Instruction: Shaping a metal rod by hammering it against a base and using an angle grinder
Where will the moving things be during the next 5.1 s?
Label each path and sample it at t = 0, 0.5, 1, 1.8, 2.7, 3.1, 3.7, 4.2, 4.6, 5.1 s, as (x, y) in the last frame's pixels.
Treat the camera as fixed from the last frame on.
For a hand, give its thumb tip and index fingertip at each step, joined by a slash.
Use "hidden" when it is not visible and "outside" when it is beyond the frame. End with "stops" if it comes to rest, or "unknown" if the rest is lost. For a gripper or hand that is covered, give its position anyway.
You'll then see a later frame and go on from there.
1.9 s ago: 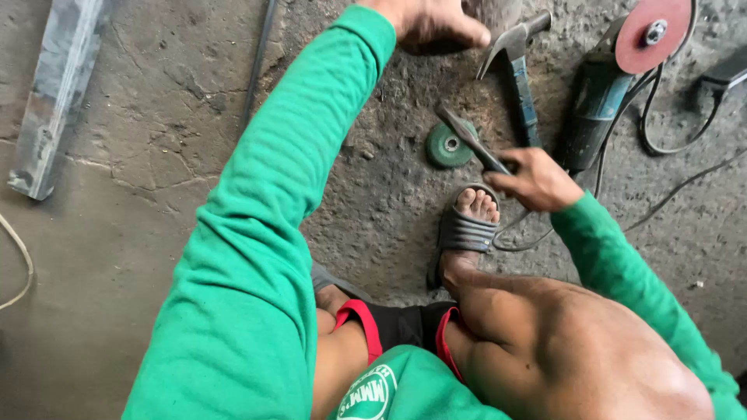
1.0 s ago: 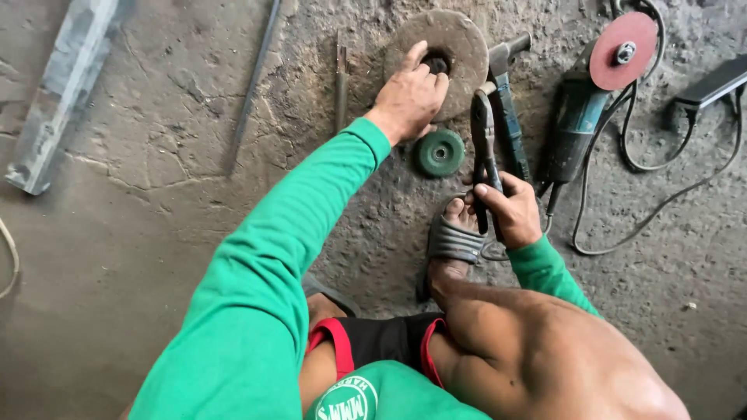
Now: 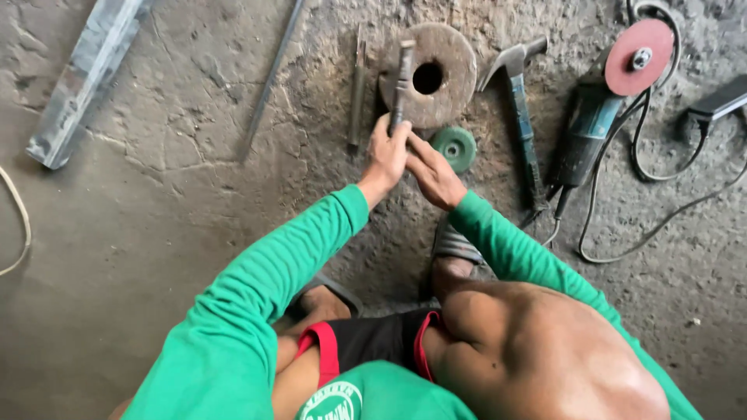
claw hammer with blue handle: (519, 105) (519, 102) (537, 99) (462, 89) (475, 77) (468, 90) (532, 90) (523, 95) (521, 93) (514, 96)
pliers with dark handles: (400, 93) (375, 81) (377, 71) (374, 67) (373, 66) (371, 72) (366, 63) (353, 94) (378, 118) (397, 114)
small bent metal sleeve: (407, 43) (410, 44) (415, 48) hidden (414, 49) (413, 56) (416, 49) (420, 56) stops
left hand: (405, 119)/(397, 113) (360, 115)/(349, 110) (347, 95)/(342, 91) (347, 97)/(333, 99) (340, 94)/(332, 93) (345, 92)/(333, 90) (342, 73)/(336, 74) (349, 127)/(331, 132) (377, 148)/(376, 148) (392, 148)/(404, 147)
right hand: (402, 152)/(397, 128) (511, 152)/(538, 129) (530, 145)/(532, 135) (472, 138)/(475, 134) (472, 128)/(479, 128) (465, 136)/(476, 133) (516, 134)/(522, 136) (510, 135)/(520, 130) (511, 135)/(530, 123) (506, 139)/(525, 126)

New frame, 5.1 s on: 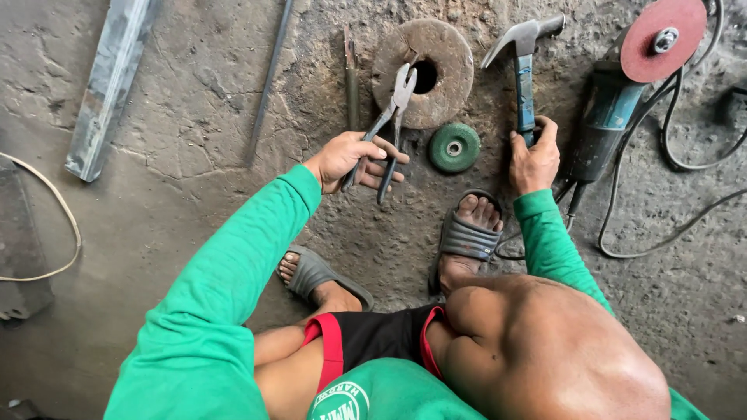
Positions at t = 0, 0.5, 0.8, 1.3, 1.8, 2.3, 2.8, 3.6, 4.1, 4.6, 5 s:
claw hammer with blue handle: (524, 86) (523, 87) (532, 86) (472, 74) (480, 69) (504, 54) (522, 28) (515, 77) (521, 65) stops
pliers with dark handles: (391, 119) (396, 113) (383, 103) (380, 102) (381, 95) (379, 104) (294, 130) (178, 130) stops
small bent metal sleeve: (414, 56) (414, 56) (418, 56) (406, 48) (410, 41) hidden hidden hidden hidden (384, 41) (389, 57)
left hand: (385, 156)/(398, 153) (393, 149)/(399, 150) (379, 137)/(368, 136) (377, 128)/(373, 140) (381, 124)/(368, 137) (376, 137)/(371, 144) (299, 153)/(288, 160) outside outside (373, 44)/(388, 35) (314, 30)/(318, 14)
right hand: (515, 133)/(536, 118) (515, 134)/(535, 119) (521, 135)/(540, 120) (470, 131)/(472, 128) (471, 131)/(477, 124) (502, 122)/(498, 114) (518, 80)/(533, 64) (501, 126)/(521, 98) (485, 246)/(496, 231) (437, 227)/(443, 212) (440, 230)/(446, 215)

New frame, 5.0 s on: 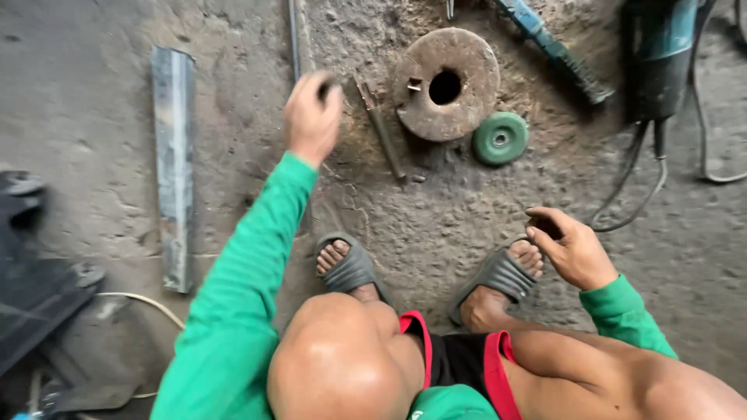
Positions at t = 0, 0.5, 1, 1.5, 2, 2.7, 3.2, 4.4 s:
claw hammer with blue handle: (537, 29) (537, 29) (537, 29) (537, 29) (537, 29) (542, 33) (539, 35) (494, 82)
long thin metal rod: (296, 64) (308, 112) (313, 119) (321, 130) (329, 127) (338, 129) stops
small bent metal sleeve: (414, 85) (414, 85) (414, 85) (422, 73) (422, 73) (421, 67) (419, 65) hidden
left hand: (337, 92)/(335, 77) (309, 135)/(302, 130) (301, 147)/(301, 132) (314, 138)/(313, 135) (328, 132)/(324, 129) (331, 133)/(326, 148) (334, 133)/(330, 147) (331, 132)/(331, 146)
right hand: (528, 233)/(528, 215) (514, 213)/(511, 190) (438, 105)/(443, 68) (431, 81)/(421, 49) (439, 79)/(431, 56) (518, 44)/(540, 16) (534, 77)/(542, 98) (503, 146)/(521, 151)

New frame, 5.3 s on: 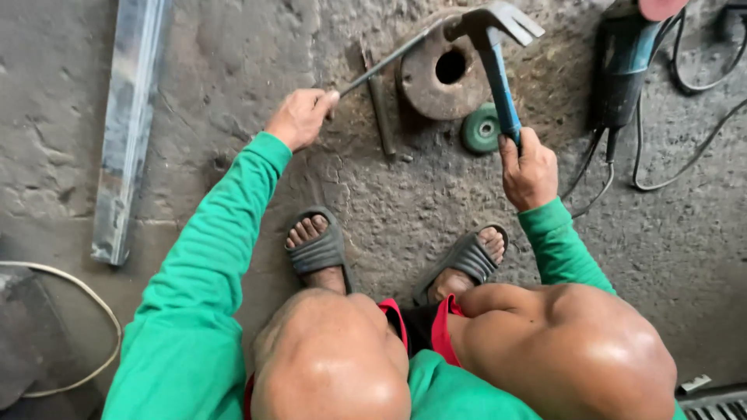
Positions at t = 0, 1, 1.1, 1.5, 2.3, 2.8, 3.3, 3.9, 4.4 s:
claw hammer with blue handle: (500, 84) (526, 77) (485, 80) (530, 87) (517, 92) (509, 90) (503, 90) (500, 88) (484, 84)
long thin metal rod: (343, 93) (341, 86) (344, 98) (345, 96) (354, 107) stops
small bent metal sleeve: hidden (429, 29) (427, 52) (435, 43) (425, 39) (428, 32) (430, 43) (427, 37) hidden
left hand: (333, 99)/(326, 118) (333, 89)/(326, 113) (333, 95)/(326, 119) (336, 101)/(323, 121) (345, 105)/(343, 123) (355, 109)/(350, 117) (351, 105)/(348, 128) stops
right hand: (504, 141)/(512, 149) (518, 126)/(525, 130) (504, 132)/(515, 133) (527, 146)/(527, 153) (523, 144)/(524, 151) (513, 146)/(516, 155) (508, 144)/(512, 150) (506, 136)/(512, 137) (502, 132)/(510, 135)

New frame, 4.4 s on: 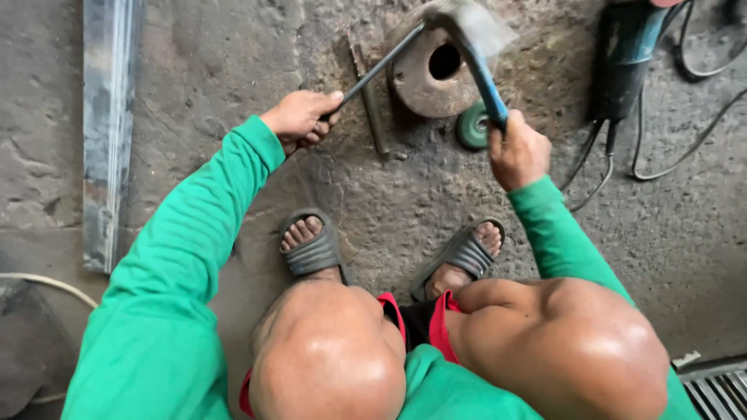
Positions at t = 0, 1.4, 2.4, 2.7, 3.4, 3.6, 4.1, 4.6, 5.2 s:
claw hammer with blue handle: (483, 77) (520, 69) (504, 81) (510, 73) (502, 63) (505, 76) (626, 153) stops
long thin metal rod: (344, 100) (347, 97) (354, 97) (355, 99) (352, 87) (351, 102) (372, 167) (391, 180) (388, 174)
small bent metal sleeve: hidden (424, 25) (425, 24) (426, 29) (425, 11) (436, 39) (465, 112) (493, 222) (497, 208)
left hand: (343, 97)/(338, 126) (345, 103)/(339, 129) (349, 103)/(338, 123) (350, 102)/(339, 122) (349, 98)/(337, 113) (344, 108)/(336, 129) (368, 178)/(364, 170) (387, 183)/(391, 177) (381, 184)/(383, 174)
right hand: (501, 126)/(510, 130) (515, 130)/(521, 138) (507, 125)/(519, 131) (512, 120)/(523, 128) (499, 119)/(515, 123) (517, 127)/(525, 126) (498, 181)/(518, 107) (500, 271)/(525, 244) (512, 259)/(542, 224)

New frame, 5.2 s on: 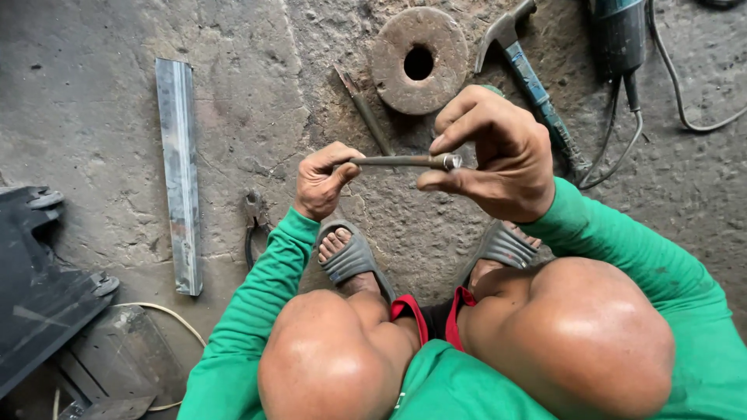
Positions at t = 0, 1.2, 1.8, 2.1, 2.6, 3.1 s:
claw hammer with blue handle: (528, 77) (536, 63) (461, 44) (456, 44) (479, 37) (477, 60)
long thin metal rod: (364, 161) (349, 111) (353, 118) (351, 110) stops
small bent metal sleeve: (444, 162) (400, 29) stops
left hand: (356, 169)/(362, 163) (342, 114)/(346, 121) (347, 118)/(352, 130) (344, 116)/(350, 127) (345, 115)/(346, 122) (349, 116)/(348, 120)
right hand: (421, 187)/(438, 150) (537, 98)/(544, 96) (467, 78)/(478, 80) (466, 77)/(483, 80) (483, 78)/(493, 84) (474, 89)/(488, 89)

